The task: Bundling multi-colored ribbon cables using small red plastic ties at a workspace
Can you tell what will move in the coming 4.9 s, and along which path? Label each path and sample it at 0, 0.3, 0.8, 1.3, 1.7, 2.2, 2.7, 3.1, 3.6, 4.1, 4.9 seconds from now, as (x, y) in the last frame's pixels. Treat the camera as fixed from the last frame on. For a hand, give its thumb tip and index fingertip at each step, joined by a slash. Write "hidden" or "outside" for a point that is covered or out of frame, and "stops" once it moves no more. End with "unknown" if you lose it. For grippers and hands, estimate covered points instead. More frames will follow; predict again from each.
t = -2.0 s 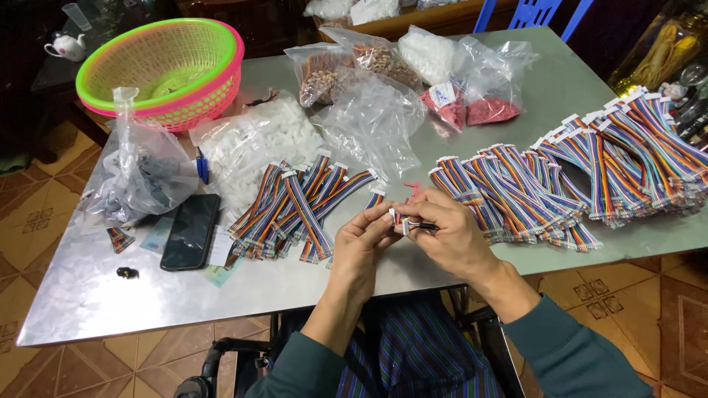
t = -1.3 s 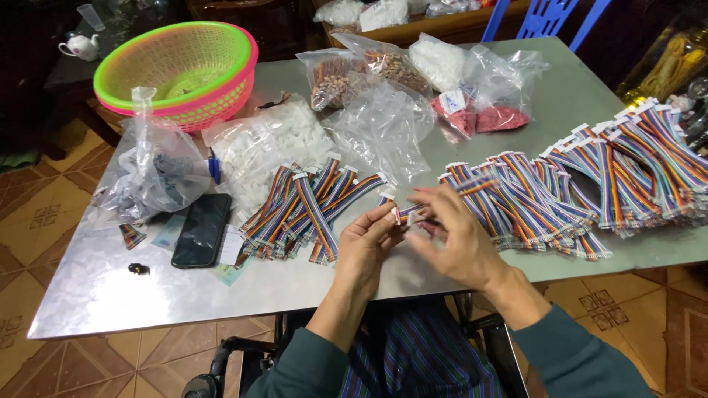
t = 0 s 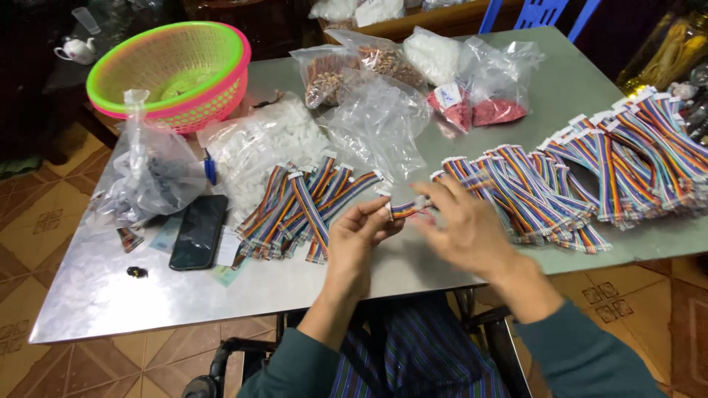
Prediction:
small black tool with white tip: (427, 202) (473, 194) (461, 211) (469, 220) (452, 245) (445, 217) (428, 223) (426, 222) (427, 219) (421, 225) (416, 216)
rainbow ribbon cable: (440, 196) (459, 195) hidden hidden hidden hidden hidden hidden hidden hidden hidden
rainbow ribbon cable: (312, 216) (312, 216) (324, 203) (422, 200) (415, 176) (444, 195) (454, 198) (451, 204) (449, 201) (451, 199) (444, 207)
left hand: (388, 211)/(388, 199) (293, 192)/(315, 172) (289, 190)/(290, 185) (393, 235)/(393, 235) (383, 202)/(379, 198) (394, 211)/(393, 201) (398, 213)/(397, 202) stops
right hand: (417, 222)/(417, 195) (465, 204)/(474, 199) (450, 224)/(450, 213) (454, 239)/(455, 228) (451, 252)/(448, 245) (416, 220)/(414, 207) (424, 220)/(410, 203) (422, 219)/(410, 200) (427, 220)/(412, 194) (416, 226)/(403, 205) (414, 217)/(421, 231)

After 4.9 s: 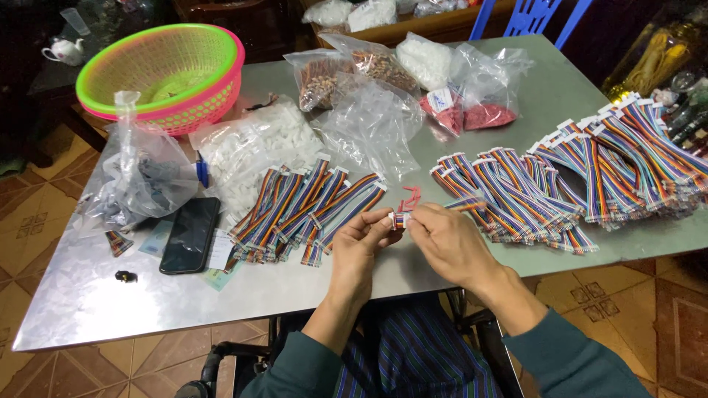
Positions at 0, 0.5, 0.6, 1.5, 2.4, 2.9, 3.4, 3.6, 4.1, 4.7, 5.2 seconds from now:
small black tool with white tip: (410, 220) (414, 217) (414, 217) (421, 212) (442, 223) (436, 223) (430, 227) (428, 222) (417, 231) (421, 218) (434, 209)
rainbow ribbon cable: (351, 214) (351, 214) (351, 214) (351, 214) (395, 171) (377, 182) (447, 206) (444, 210) (440, 213) (441, 207) (439, 214)
left hand: (391, 219)/(391, 211) (400, 224)/(400, 215) (402, 224)/(402, 215) (384, 217)/(383, 207) (379, 179)/(380, 171) (371, 193)/(359, 187) (381, 220)/(379, 209) (385, 221)/(385, 209) (390, 219)/(391, 211) (392, 218)/(391, 212) (403, 224)/(402, 216)
right hand: (409, 221)/(415, 235) (404, 225)/(414, 238) (405, 225)/(414, 236) (415, 227)/(420, 213) (432, 236)/(435, 224) (438, 228)/(429, 217) (411, 225)/(396, 212) (408, 222)/(399, 213) (403, 229)/(391, 212) (412, 225)/(412, 225) (410, 228)/(421, 241)

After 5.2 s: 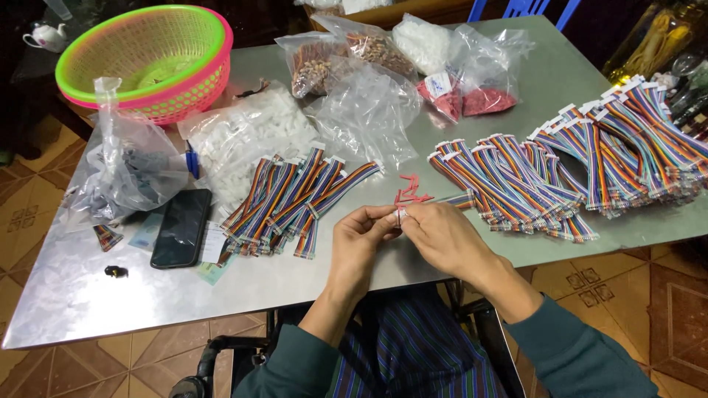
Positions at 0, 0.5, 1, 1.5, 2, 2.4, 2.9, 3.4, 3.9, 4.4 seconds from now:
small black tool with white tip: (431, 199) (443, 190) (454, 182) (439, 197) (444, 189) (424, 211) (405, 223) (411, 207) hidden hidden
rainbow ribbon cable: (436, 206) (431, 199) (443, 164) hidden hidden hidden hidden hidden hidden hidden
rainbow ribbon cable: (344, 188) (344, 188) (344, 188) (383, 171) (375, 101) (430, 193) (428, 204) (417, 199) (423, 205) (426, 201)
left hand: (399, 215)/(398, 206) (392, 211)/(392, 204) (389, 190)/(382, 181) (371, 178)/(371, 171) (335, 116)/(352, 101) (364, 198)/(364, 187) (380, 211)/(380, 200) (383, 209)/(383, 201) (392, 216)/(392, 207) (383, 213)/(383, 205)
right hand: (406, 219)/(418, 231) (401, 219)/(411, 230) (451, 192)/(450, 183) (436, 203)/(432, 195) (444, 196)/(436, 186) (404, 210)/(393, 198) (395, 221)/(384, 203) (401, 211)/(398, 209) (393, 219)/(405, 230) (390, 218)/(397, 224)

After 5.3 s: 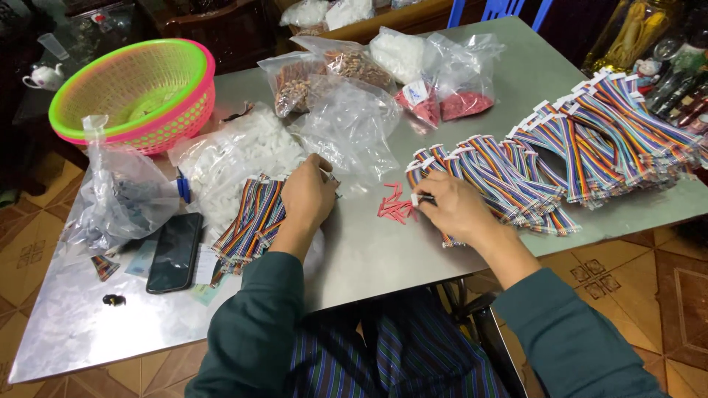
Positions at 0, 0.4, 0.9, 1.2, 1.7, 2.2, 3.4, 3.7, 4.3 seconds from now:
small black tool with white tip: (424, 199) (423, 197) (420, 202) (397, 220) (385, 232) (373, 229) (407, 209) (442, 196) (425, 205)
rainbow ribbon cable: (330, 178) (308, 144) (368, 184) (395, 213) (402, 207) (387, 213) (383, 216) (418, 208) (417, 227)
rainbow ribbon cable: hidden (305, 216) (305, 216) (305, 216) (305, 216) (305, 216) (305, 216) (330, 198) (332, 185)
left hand: (334, 185)/(328, 173) (315, 148)/(316, 141) (337, 215)/(332, 200) (357, 226)/(357, 214) (363, 222)/(362, 213) (362, 220)/(362, 212) (365, 214)/(364, 204) (340, 201)/(334, 184) (330, 196)/(342, 182)
right hand: (423, 207)/(419, 197) (431, 203)/(415, 182) (412, 208)/(391, 196) (370, 228)/(367, 221) (377, 231)/(363, 216) (360, 247)/(352, 209) (403, 216)/(409, 211) (430, 209)/(442, 194) (416, 217)/(423, 206)

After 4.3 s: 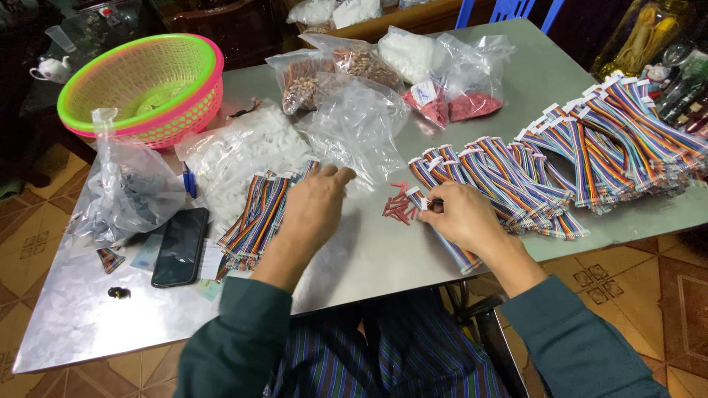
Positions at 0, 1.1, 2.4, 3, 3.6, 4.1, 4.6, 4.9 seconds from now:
small black tool with white tip: (433, 205) (455, 188) (445, 190) (450, 185) (450, 167) (445, 223) (414, 236) (402, 247)
rainbow ribbon cable: (338, 182) (385, 185) (390, 176) (388, 177) (388, 178) (412, 193) (428, 216) (430, 223)
left hand: (337, 194)/(349, 180) (343, 212)/(339, 199) (344, 209)/(342, 197) (343, 208)/(341, 197) (345, 209)/(343, 197) (359, 216)/(360, 208) (372, 230)/(375, 219) (375, 232)/(378, 222)
right hand: (423, 217)/(430, 206) (443, 200)/(445, 189) (441, 197)/(442, 190) (446, 189)/(440, 182) (449, 174)/(448, 160) (421, 221)/(410, 211) (395, 235)/(384, 212) (389, 247)/(375, 228)

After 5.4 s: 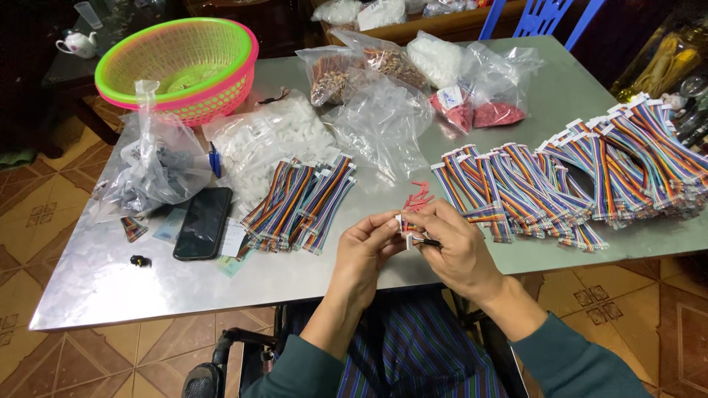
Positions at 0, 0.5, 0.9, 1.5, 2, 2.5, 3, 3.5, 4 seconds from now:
small black tool with white tip: (423, 241) (424, 222) (436, 215) (452, 206) (463, 200) (447, 199) (418, 199) (424, 192) (426, 190)
rainbow ribbon cable: (449, 219) (444, 216) (446, 216) (442, 213) (452, 195) hidden hidden hidden hidden
rainbow ribbon cable: hidden hidden hidden hidden hidden (348, 161) (346, 135) (368, 202) (402, 195)
small pile of red plastic ties: (418, 198) (418, 198) (418, 198) (418, 198) (418, 198) (418, 198) (403, 207) (400, 214) (400, 214)
left hand: (397, 221)/(401, 213) (399, 221)/(400, 214) (407, 223)/(408, 215) (400, 223)/(400, 216) (356, 167)/(348, 162) (343, 168)/(342, 162) (341, 147)/(345, 111) (366, 204)/(371, 199) (357, 218)/(359, 212)
right hand: (412, 231)/(397, 214) (406, 238)/(407, 208) (412, 230)/(425, 241) (409, 230)/(419, 237) (457, 210)/(463, 200) (442, 206)/(438, 194) (422, 208)/(412, 193) (417, 195)/(413, 190) (418, 199)/(419, 196)

